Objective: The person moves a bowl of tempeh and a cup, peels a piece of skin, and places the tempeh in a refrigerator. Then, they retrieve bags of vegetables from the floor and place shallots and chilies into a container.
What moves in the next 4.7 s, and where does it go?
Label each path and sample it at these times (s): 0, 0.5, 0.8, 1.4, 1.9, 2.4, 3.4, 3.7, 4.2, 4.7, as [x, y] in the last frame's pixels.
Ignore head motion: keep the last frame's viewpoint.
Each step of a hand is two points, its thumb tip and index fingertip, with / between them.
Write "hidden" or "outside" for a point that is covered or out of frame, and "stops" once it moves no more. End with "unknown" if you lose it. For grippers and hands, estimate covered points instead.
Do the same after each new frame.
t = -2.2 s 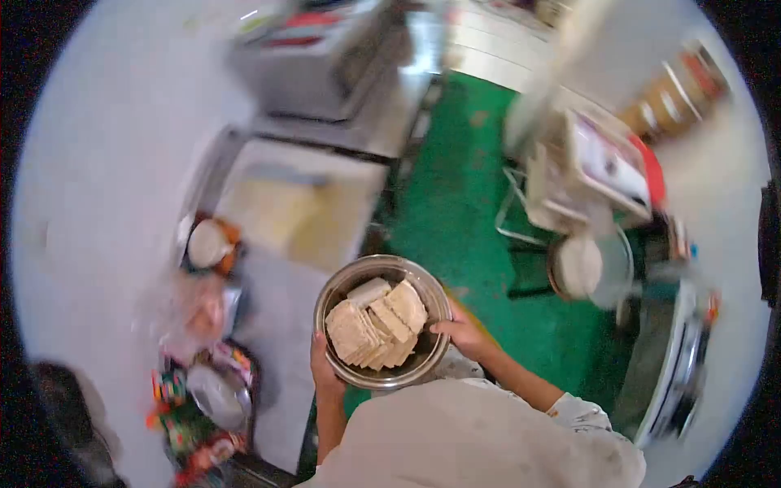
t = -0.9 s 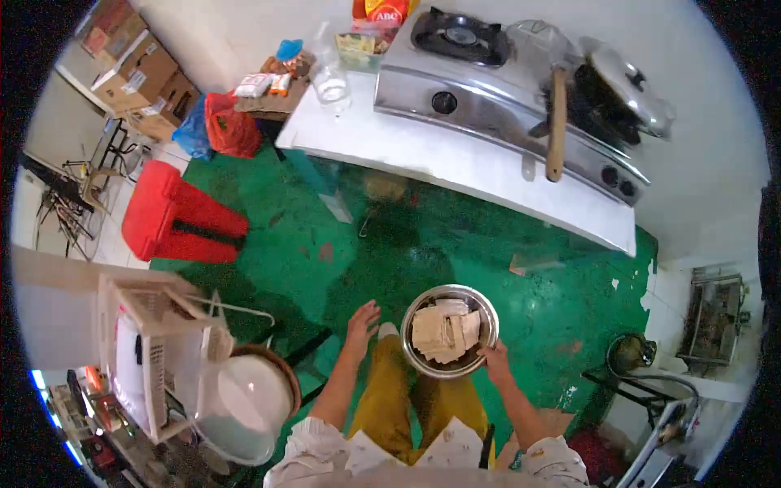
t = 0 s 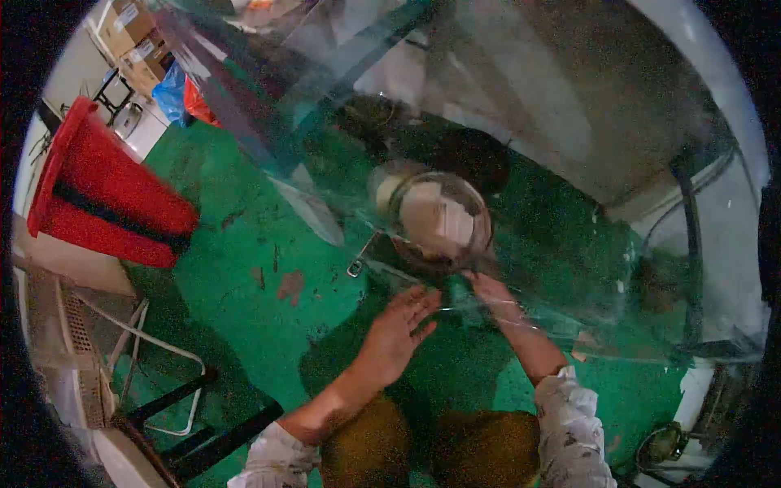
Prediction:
steel bowl of tempeh slices: [441, 220] [348, 129] [342, 128] [343, 136] [332, 125] [326, 118] [345, 82] [345, 82] hidden hidden
clear plastic table cover: [470, 244] [400, 181] [406, 183] [410, 183] [411, 179] [414, 178] [475, 181] stops
left hand: [410, 299]/[421, 285] [352, 215]/[371, 210] [347, 215]/[376, 213] [356, 213]/[378, 211] [361, 217]/[377, 210] [361, 211]/[379, 207] [396, 416]/[386, 382] unknown
right hand: [467, 260]/[464, 251] [404, 190]/[404, 184] [400, 202]/[402, 193] [415, 183]/[414, 181] [410, 176]/[409, 178] [415, 176]/[413, 182] [491, 428]/[488, 410] outside/[583, 471] unknown

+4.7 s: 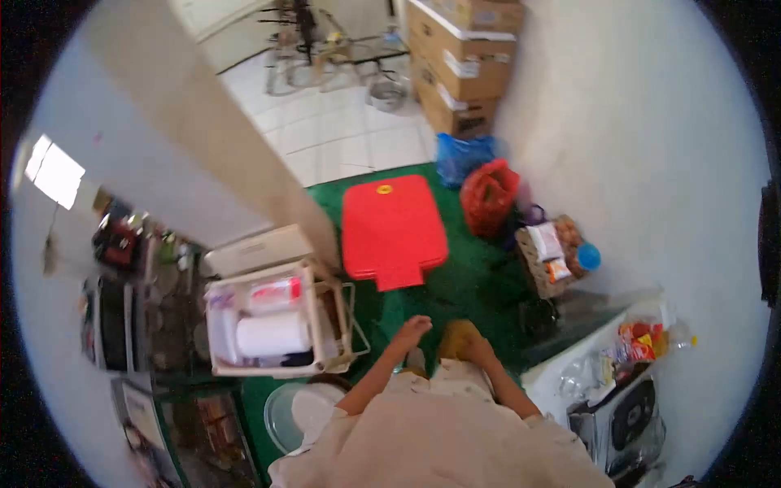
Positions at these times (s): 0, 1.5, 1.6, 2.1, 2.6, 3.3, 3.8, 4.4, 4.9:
blue plastic bag: [463, 157] [463, 157] [463, 157] [468, 143] [468, 147] [475, 155] [478, 155] stops
left hand: [430, 320]/[429, 316] [456, 151]/[455, 155] [454, 153]/[453, 156] [469, 154]/[472, 145] [453, 156]/[454, 155] [474, 169]/[474, 167] [482, 167]/[485, 166] [488, 151]/[491, 146] [498, 175]/[499, 174]
right hand: [458, 342]/[459, 336] [479, 143]/[480, 139] [475, 141]/[477, 136] [481, 162]/[480, 161] [477, 162]/[478, 162] [494, 165]/[498, 168] [497, 160]/[502, 164] [506, 172]/[509, 175] [524, 182]/[527, 182]

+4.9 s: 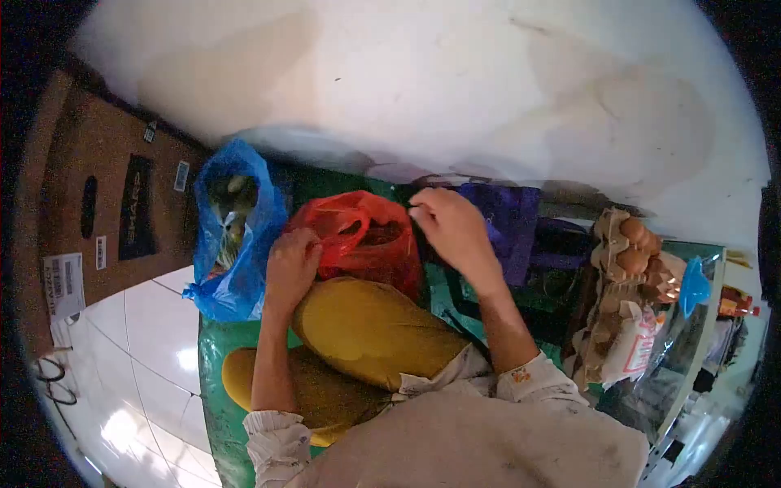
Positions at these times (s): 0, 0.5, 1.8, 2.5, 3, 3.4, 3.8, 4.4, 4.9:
blue plastic bag: [236, 232] [236, 232] [230, 256] stops
red plastic bag: [356, 242] [355, 231] [307, 297] stops
clear bag of green-yellow citrus: [229, 226] [229, 226] [229, 226] [232, 252] [272, 233] [266, 226] [265, 234] [269, 231] [260, 233]
left hand: [314, 245]/[314, 240] [269, 240]/[272, 238] [218, 266]/[182, 247] [209, 298]/[183, 271] [218, 305]/[188, 271] [225, 318]/[201, 275] [229, 321]/[231, 313] [220, 310]/[224, 309] [231, 299]/[216, 296]
right hand: [412, 210]/[415, 198] [357, 248]/[359, 232] [294, 291]/[295, 284] [244, 243]/[210, 234] [288, 228]/[261, 212] [277, 216]/[256, 197] [279, 224]/[254, 205] [285, 219]/[261, 200] [269, 216]/[248, 203]

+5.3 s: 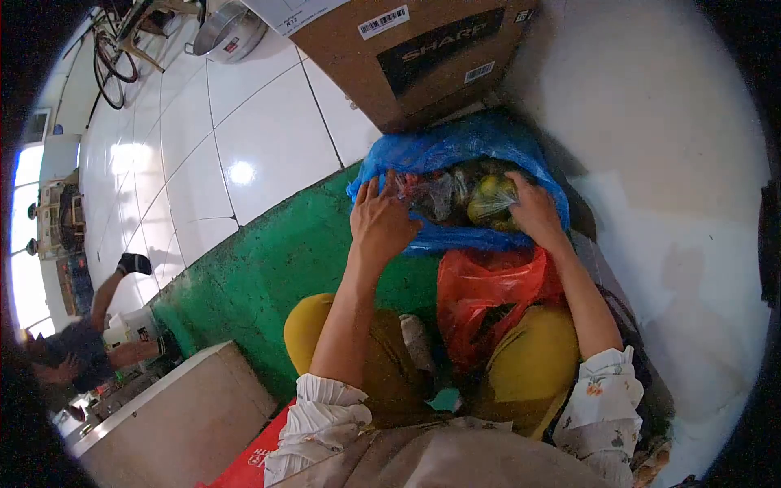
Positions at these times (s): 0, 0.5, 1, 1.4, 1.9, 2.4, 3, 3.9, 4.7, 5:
blue plastic bag: [458, 183] [467, 183] [468, 181] [464, 174] [481, 180] [464, 184] [466, 184] [462, 181] [460, 186] [457, 186]
clear bag of green-yellow citrus: [492, 200] [501, 194] [525, 167] [475, 213] [475, 208] stops
bunch of green cucumbers: [511, 162] [511, 162] [511, 162] [511, 162] [479, 150] [487, 156] [506, 138] [470, 138] stops
clear bag of red produce: [408, 185] [408, 185] [408, 185] [408, 185] [408, 185] [408, 185] [408, 185] [417, 181] [439, 165] [439, 165]
left hand: [418, 220]/[405, 194] [406, 219]/[404, 197] [405, 218]/[418, 160] [406, 202]/[418, 148] [421, 210]/[434, 161] [419, 206]/[422, 158] [418, 202]/[417, 169] [403, 223]/[392, 221] [407, 246]/[394, 244] [412, 245]/[398, 243]
right hand: [518, 203]/[510, 172] [524, 194]/[521, 164] [547, 149]/[557, 127] [495, 217]/[476, 195] [475, 142]/[473, 127] [482, 152]/[482, 132] [508, 143]/[522, 133] [424, 161]/[409, 146] [450, 231]/[442, 221] [473, 232]/[458, 219]

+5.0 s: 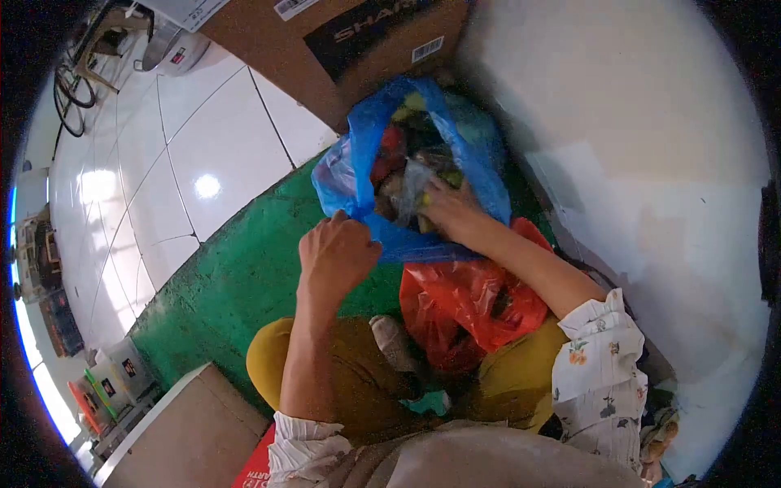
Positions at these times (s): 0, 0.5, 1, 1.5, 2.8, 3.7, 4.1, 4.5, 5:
blue plastic bag: [410, 171] [402, 178] [403, 176] [403, 174] [428, 161] [483, 164] stops
purple tote bag: [620, 354] [620, 354] [620, 354] [620, 354] [620, 354] [625, 369] [606, 377] [611, 378] [622, 379]
clear bag of green-yellow citrus: [430, 195] [434, 195] [472, 166] [463, 179] [433, 180] [499, 158] stops
left hand: [369, 242]/[355, 241] [412, 242]/[405, 240] [475, 216]/[459, 200] [432, 237]/[420, 220] [411, 228]/[409, 210] [611, 353]/[623, 342] [606, 335]/[620, 320] [600, 346]/[615, 332] [609, 345]/[619, 333]
right hand: [437, 219]/[419, 207] [447, 198]/[431, 178] [471, 167]/[463, 147] [466, 201]/[474, 149] [439, 174]/[454, 175] [610, 363]/[633, 360] [600, 376]/[616, 361] [607, 364]/[616, 359] [615, 359]/[632, 356]

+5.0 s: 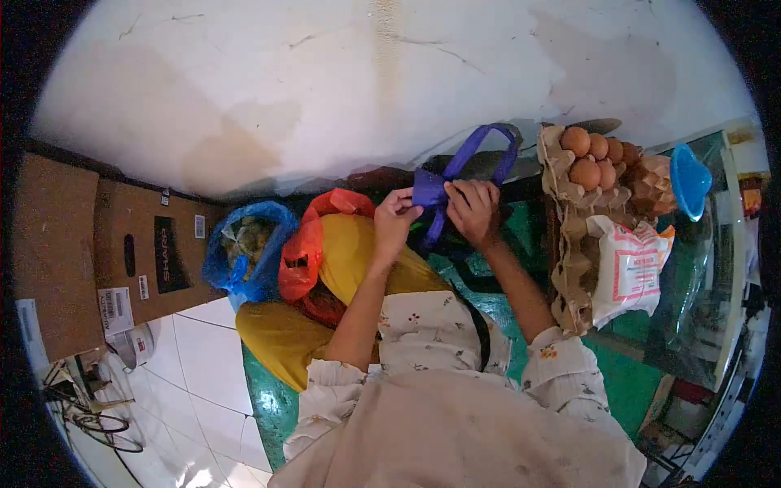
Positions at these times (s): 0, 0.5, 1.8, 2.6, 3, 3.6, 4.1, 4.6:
purple tote bag: [442, 210] [441, 210] [449, 203] [454, 200] [456, 198] [457, 195] [457, 209] [454, 207]
left hand: [423, 205]/[419, 189] [421, 200]/[418, 192] [419, 196]/[413, 198] [417, 197]/[412, 195] [424, 196]/[418, 184] [437, 238]/[442, 229] [424, 271]/[430, 264] [430, 255]/[424, 247]
right hand: [452, 198]/[449, 182] [450, 193]/[448, 186] [458, 167]/[466, 169] [469, 186]/[473, 179] [459, 190]/[464, 182] [479, 173]/[479, 164] [493, 163]/[494, 154] [488, 182]/[491, 178]

